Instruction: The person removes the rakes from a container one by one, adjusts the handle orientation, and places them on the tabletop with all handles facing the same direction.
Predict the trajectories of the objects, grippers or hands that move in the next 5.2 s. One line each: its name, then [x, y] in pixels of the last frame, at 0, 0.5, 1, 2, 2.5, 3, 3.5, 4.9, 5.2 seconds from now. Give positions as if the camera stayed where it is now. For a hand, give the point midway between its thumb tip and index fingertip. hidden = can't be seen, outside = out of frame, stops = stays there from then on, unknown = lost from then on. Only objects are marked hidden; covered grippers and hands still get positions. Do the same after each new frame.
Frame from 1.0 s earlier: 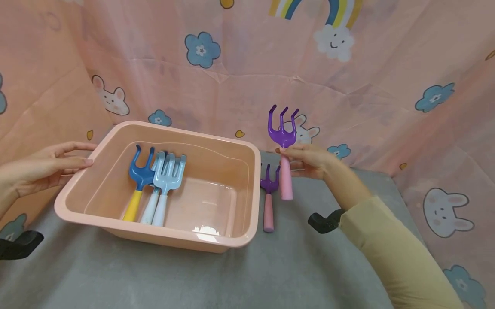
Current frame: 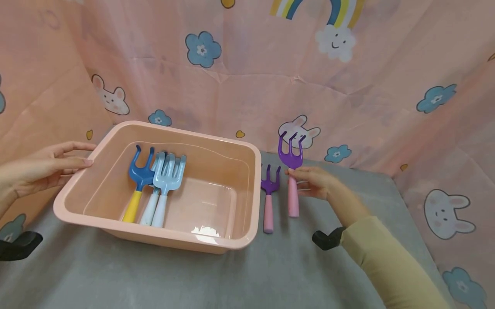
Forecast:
purple rake with pink handle: [292, 175] [292, 186] [292, 193] [295, 200] [296, 200] stops
right hand: [292, 172] [292, 183] [293, 190] [296, 196] [300, 196] [300, 197] [300, 197] [304, 164] [297, 151]

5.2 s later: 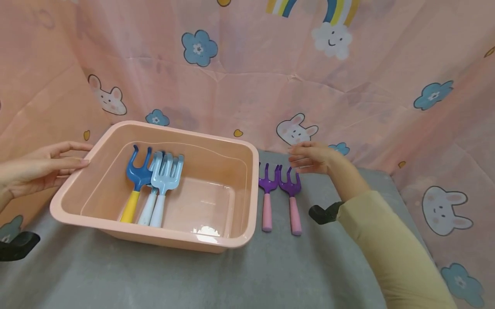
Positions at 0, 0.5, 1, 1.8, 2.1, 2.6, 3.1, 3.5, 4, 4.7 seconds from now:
right hand: [295, 150] [276, 132] [255, 124] [235, 123] [220, 125] [198, 135] [178, 145] [164, 157] [168, 169] [175, 197]

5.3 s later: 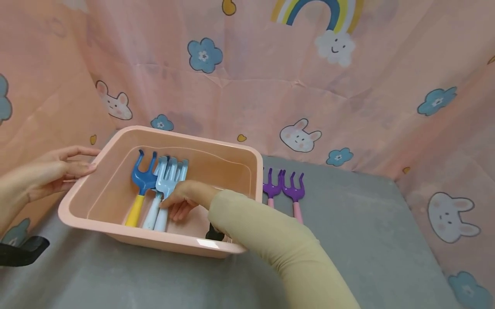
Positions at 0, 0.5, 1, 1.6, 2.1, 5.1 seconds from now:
light blue rake: [166, 198] [162, 195] [158, 190] [154, 184] [151, 177] [250, 144]
right hand: [173, 210] [170, 205] [166, 199] [160, 190] [157, 181] [257, 144]

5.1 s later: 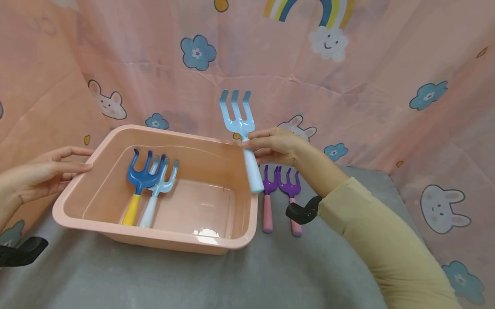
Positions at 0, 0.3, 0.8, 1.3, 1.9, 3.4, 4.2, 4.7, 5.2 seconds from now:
light blue rake: [245, 141] [255, 145] [267, 148] [279, 153] [295, 159] [317, 183] [318, 195] [318, 203] [318, 203]
right hand: [252, 142] [261, 145] [272, 148] [284, 152] [298, 159] [321, 183] [320, 195] [323, 202] [323, 202]

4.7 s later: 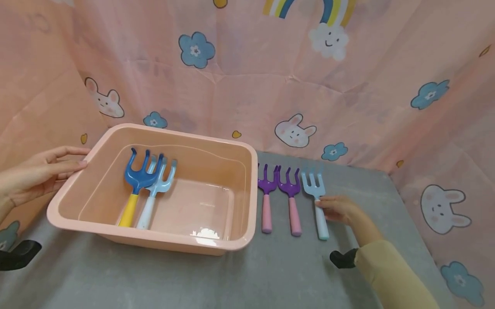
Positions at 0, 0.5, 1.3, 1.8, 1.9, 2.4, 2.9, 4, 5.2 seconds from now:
right hand: [323, 202] [323, 202] [323, 201] [322, 201] [322, 201] [321, 201] [324, 188] [291, 134] [245, 124]

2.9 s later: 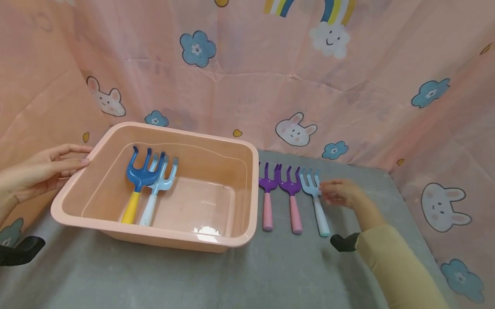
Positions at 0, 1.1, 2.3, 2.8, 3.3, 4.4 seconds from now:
right hand: [324, 186] [291, 132] [246, 122] [227, 123] [210, 126] [175, 142]

